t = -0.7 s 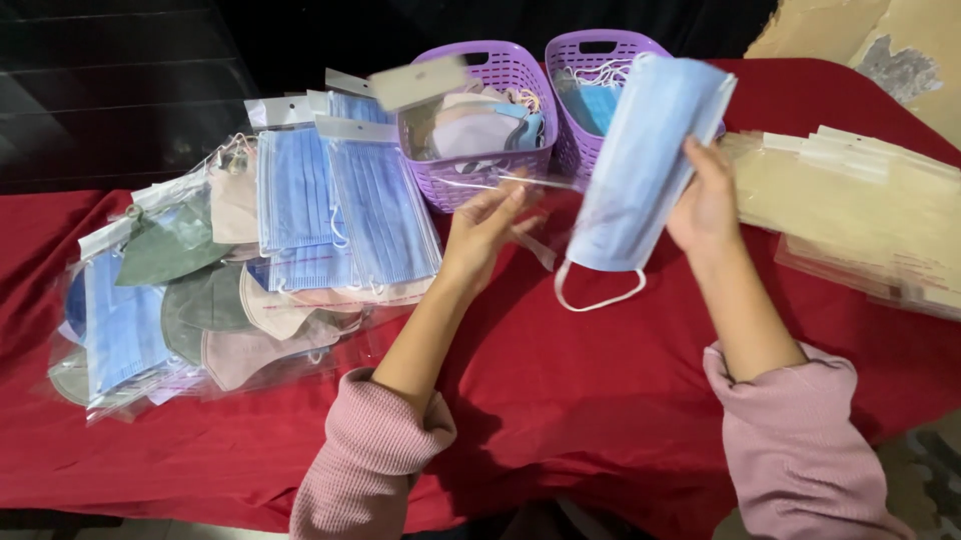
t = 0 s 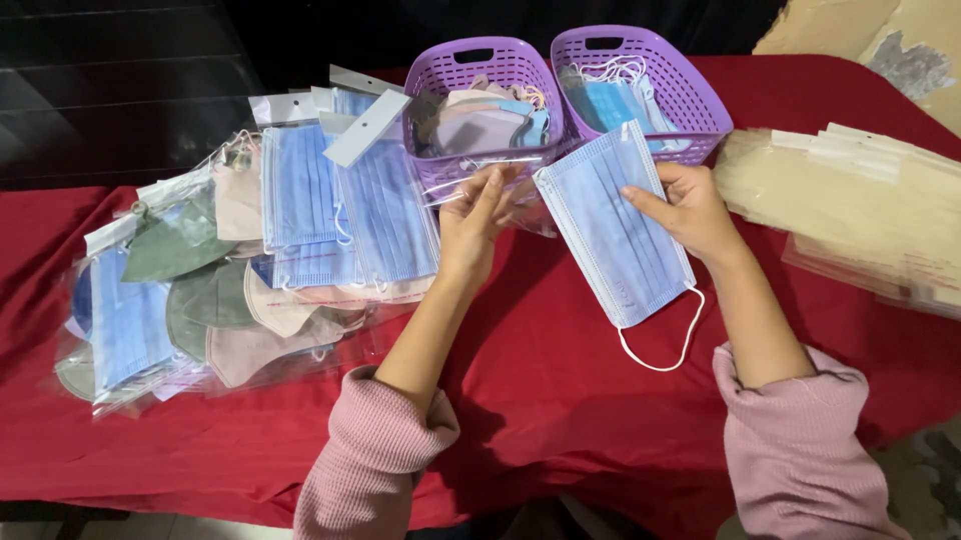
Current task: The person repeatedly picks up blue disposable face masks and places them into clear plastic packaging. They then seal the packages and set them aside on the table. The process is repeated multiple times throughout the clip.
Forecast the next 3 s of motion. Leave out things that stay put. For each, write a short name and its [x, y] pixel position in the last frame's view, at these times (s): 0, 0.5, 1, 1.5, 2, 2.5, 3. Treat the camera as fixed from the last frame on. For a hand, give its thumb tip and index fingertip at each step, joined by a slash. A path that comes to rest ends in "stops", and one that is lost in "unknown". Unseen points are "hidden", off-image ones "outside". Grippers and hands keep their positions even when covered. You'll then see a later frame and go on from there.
blue disposable face mask: [616, 225] [604, 248] [609, 259] [622, 250] [598, 248] [572, 220] [533, 191]
clear plastic bag with white header: [455, 165] [469, 176] [476, 163] [502, 181] [494, 169] [510, 183] [494, 181]
left hand: [500, 171]/[506, 163] [514, 180]/[513, 160] [547, 203]/[537, 158] [561, 214]/[556, 182] [564, 219]/[558, 195] [556, 218]/[552, 207] [546, 206]/[543, 198]
right hand: [619, 188]/[619, 180] [595, 219]/[596, 211] [588, 220]/[590, 226] [598, 203]/[601, 205] [600, 188]/[619, 184] [609, 197]/[611, 187] [592, 206]/[597, 192]

